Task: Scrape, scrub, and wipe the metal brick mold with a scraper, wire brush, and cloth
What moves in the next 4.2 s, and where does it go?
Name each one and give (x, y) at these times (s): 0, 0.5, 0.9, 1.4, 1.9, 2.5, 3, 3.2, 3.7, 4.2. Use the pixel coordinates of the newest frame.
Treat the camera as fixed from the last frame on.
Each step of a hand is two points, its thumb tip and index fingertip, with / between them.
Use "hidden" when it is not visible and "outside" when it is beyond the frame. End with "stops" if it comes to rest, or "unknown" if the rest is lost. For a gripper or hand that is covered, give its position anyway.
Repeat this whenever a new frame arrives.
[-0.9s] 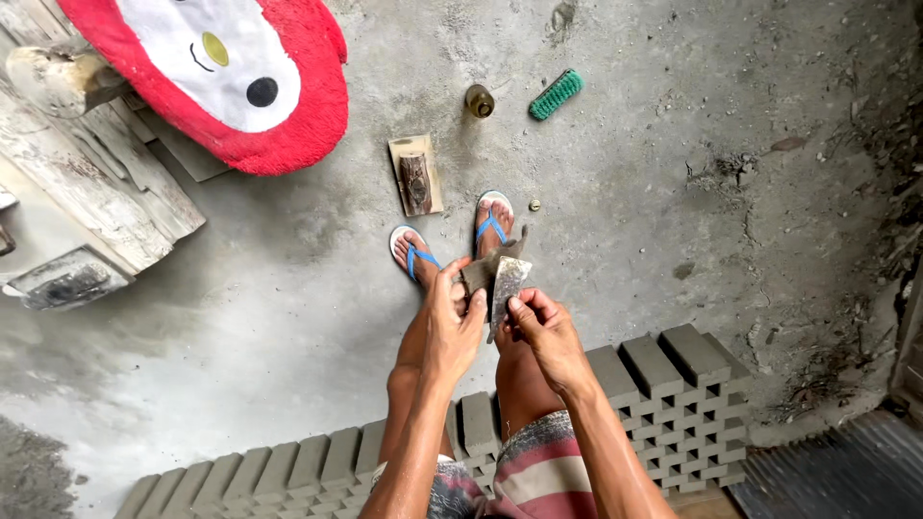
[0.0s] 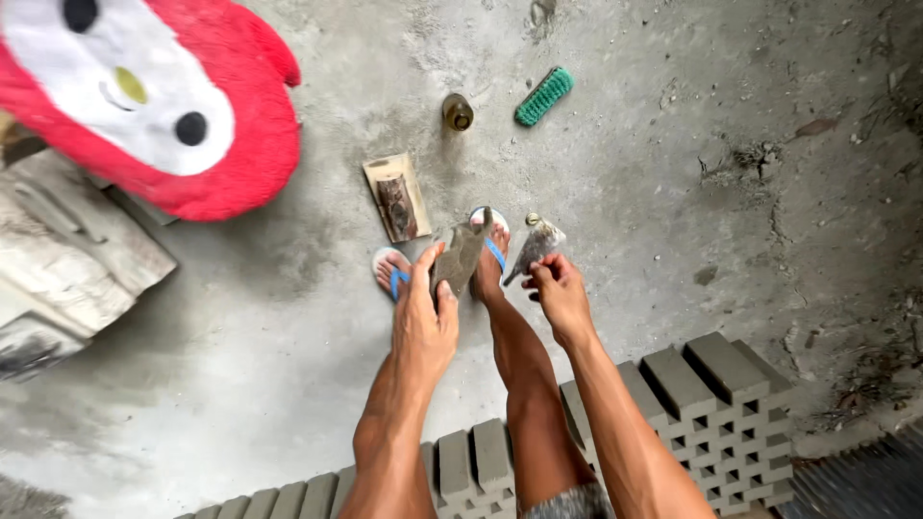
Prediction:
gray-brown cloth: (459, 257) (456, 207) (405, 196) (385, 194) stops
metal scraper blade: (535, 248) (532, 235) (470, 204) stops
small bottle cap: (532, 219) (503, 204) (485, 194) hidden hidden (494, 137) (469, 126) (467, 123) hidden hidden
left hand: (444, 287)/(441, 246) (445, 208)/(459, 183) (373, 203)/(360, 175) (463, 130)/(461, 111) (464, 134)/(464, 115) (474, 143)/(459, 97) (475, 134)/(471, 105) (467, 130)/(468, 107) (468, 134)/(468, 108) (460, 132)/(457, 95)
right hand: (533, 266)/(534, 269) (526, 233)/(532, 220) (483, 200)/(490, 187) (458, 141)/(451, 128) (454, 143)/(462, 133) (483, 148)/(495, 141) (467, 137)/(475, 132) (465, 131)/(478, 135) (470, 132)/(476, 128) (456, 127)/(467, 129)

